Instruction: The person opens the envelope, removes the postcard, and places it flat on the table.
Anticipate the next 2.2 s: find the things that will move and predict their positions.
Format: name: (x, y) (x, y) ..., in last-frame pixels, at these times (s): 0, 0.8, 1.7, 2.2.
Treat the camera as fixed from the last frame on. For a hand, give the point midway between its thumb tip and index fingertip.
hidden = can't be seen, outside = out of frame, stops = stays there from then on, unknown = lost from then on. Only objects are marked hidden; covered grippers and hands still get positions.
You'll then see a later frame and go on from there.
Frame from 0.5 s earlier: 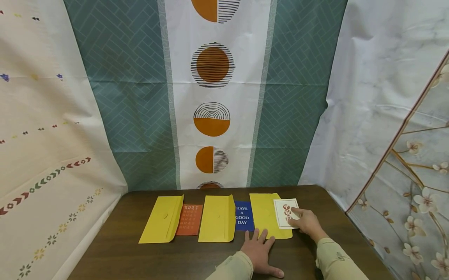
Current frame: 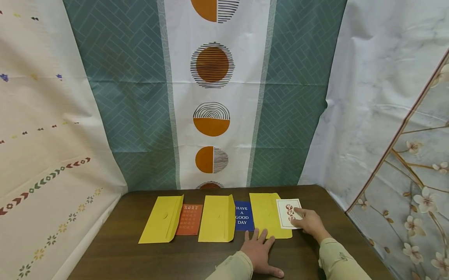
white postcard with red design: (290, 214) (295, 214) (305, 215) (292, 215)
right hand: (292, 216) (297, 216) (308, 218) (295, 218)

